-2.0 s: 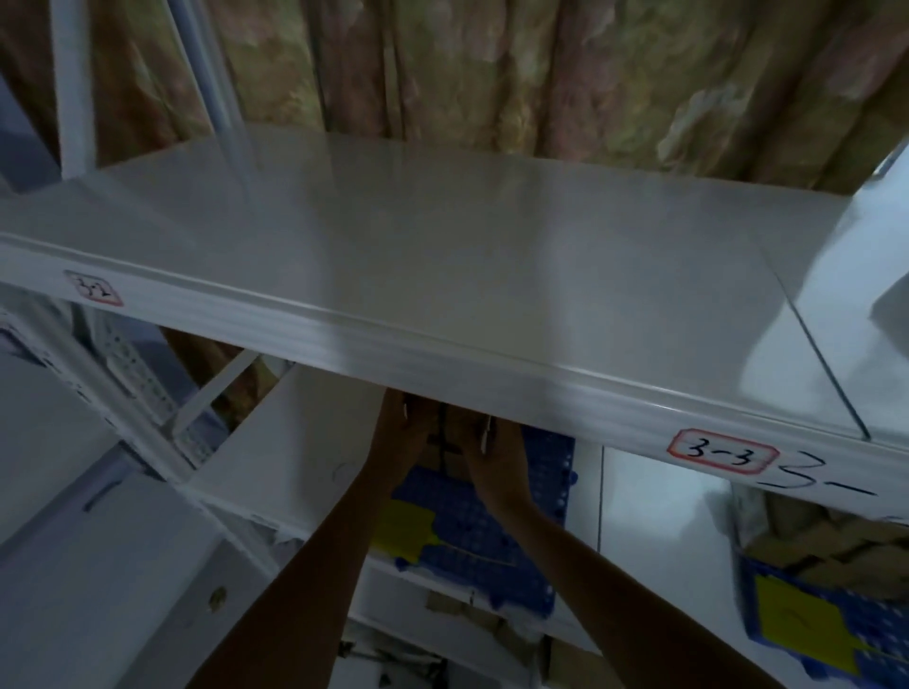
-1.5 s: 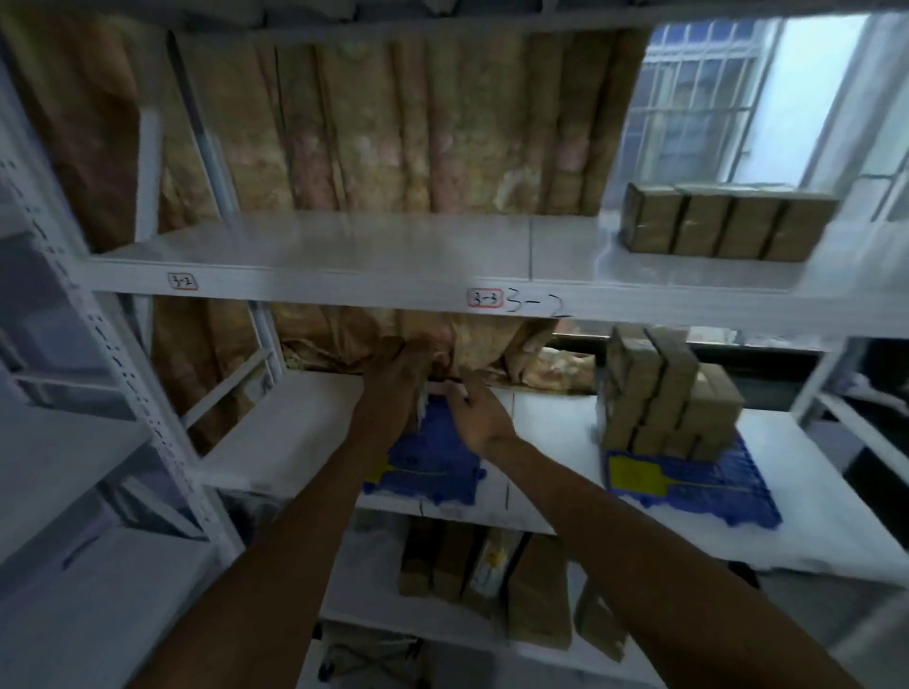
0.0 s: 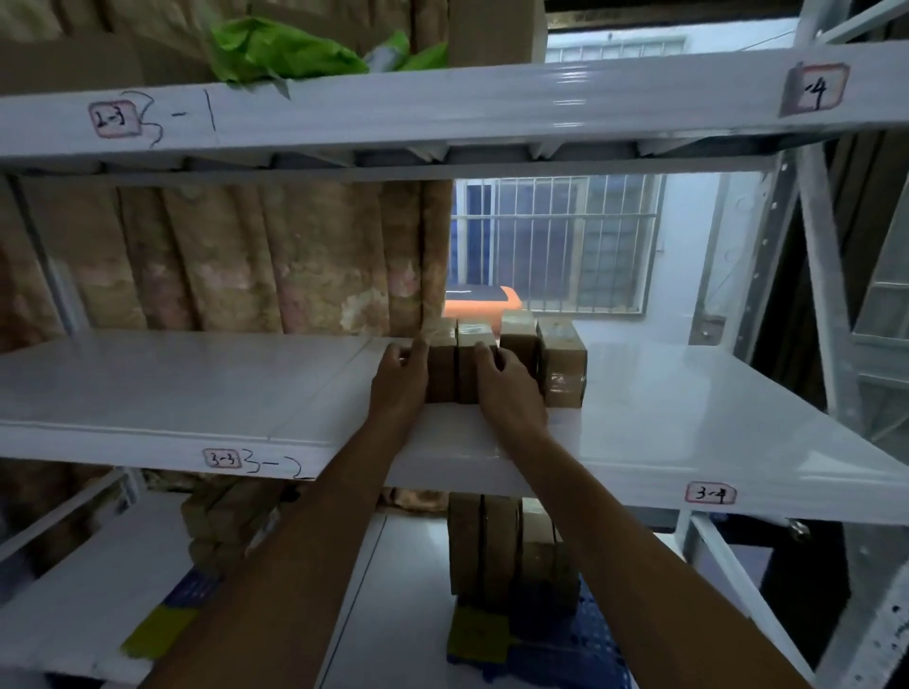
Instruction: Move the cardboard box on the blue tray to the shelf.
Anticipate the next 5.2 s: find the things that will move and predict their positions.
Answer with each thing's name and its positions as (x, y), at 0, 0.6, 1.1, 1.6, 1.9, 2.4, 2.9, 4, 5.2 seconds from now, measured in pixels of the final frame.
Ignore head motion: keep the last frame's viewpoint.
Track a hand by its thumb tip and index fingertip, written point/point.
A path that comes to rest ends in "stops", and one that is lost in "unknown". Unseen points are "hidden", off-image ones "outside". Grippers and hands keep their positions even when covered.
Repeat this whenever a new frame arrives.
pair of small cardboard boxes: (457, 361) (279, 490) outside (197, 621) (265, 554) (273, 530) (246, 553) stops
pair of small cardboard boxes: (544, 355) (544, 355) (544, 355) (544, 355) (544, 355) (544, 355) (544, 355) (544, 355) (271, 463)
left hand: (422, 335)/(414, 347) (203, 501)/(216, 513) outside (162, 627)/(176, 632) (235, 565)/(244, 563) (245, 573)/(241, 558) (201, 552)/(221, 541) (492, 351)/(488, 336) (147, 562)/(146, 479)
right hand: (483, 340)/(486, 346) (315, 527)/(338, 509) outside (192, 638)/(219, 633) (273, 572)/(287, 571) (276, 551)/(284, 550) (260, 549)/(254, 562) (549, 356)/(593, 324) (194, 589)/(238, 514)

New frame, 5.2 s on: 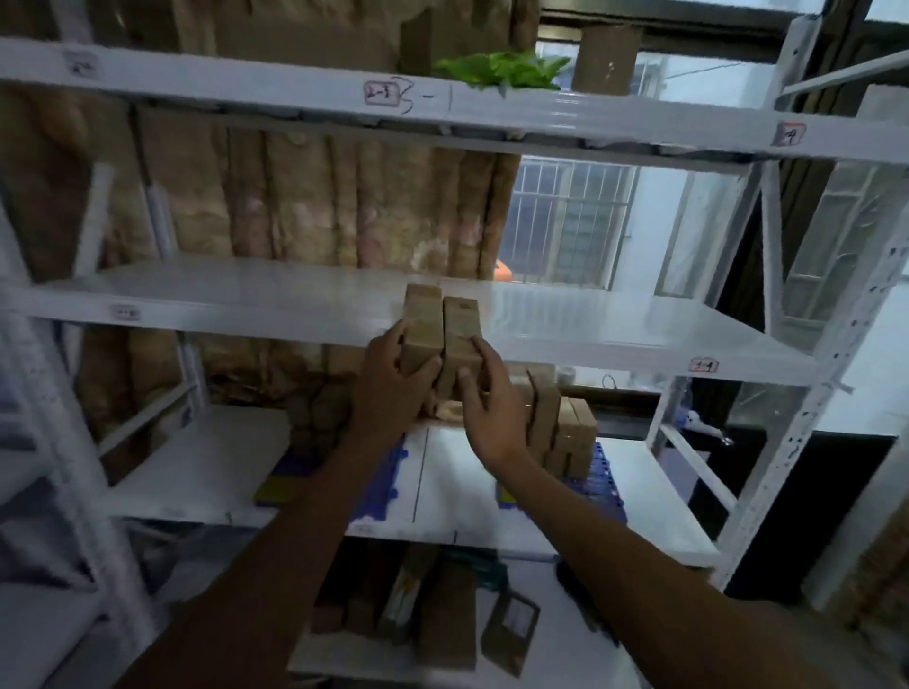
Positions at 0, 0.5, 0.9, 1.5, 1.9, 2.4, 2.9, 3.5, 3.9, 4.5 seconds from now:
pair of small cardboard boxes: (442, 335) (352, 447) (373, 414) (360, 412) stops
blue plastic tray with yellow tag: (334, 476) (334, 476) (334, 476) (334, 476) (334, 476) (334, 476) (334, 476) (329, 482) (319, 484) (313, 478)
left hand: (440, 357)/(409, 323) (322, 449)/(312, 435) (356, 412)/(349, 404) (356, 402)/(345, 400) (302, 398)/(293, 382) (298, 396)/(289, 387) (294, 415)/(307, 415) (275, 447)/(275, 454) (262, 444)/(269, 456) (359, 455)/(358, 465)
right hand: (468, 370)/(478, 339) (361, 467)/(370, 437) (378, 417)/(389, 406) (369, 412)/(367, 388) (367, 413)/(377, 395) (370, 412)/(378, 398) (385, 419)/(373, 423) (385, 468)/(382, 465) (377, 467)/(375, 468) (492, 456)/(492, 465)

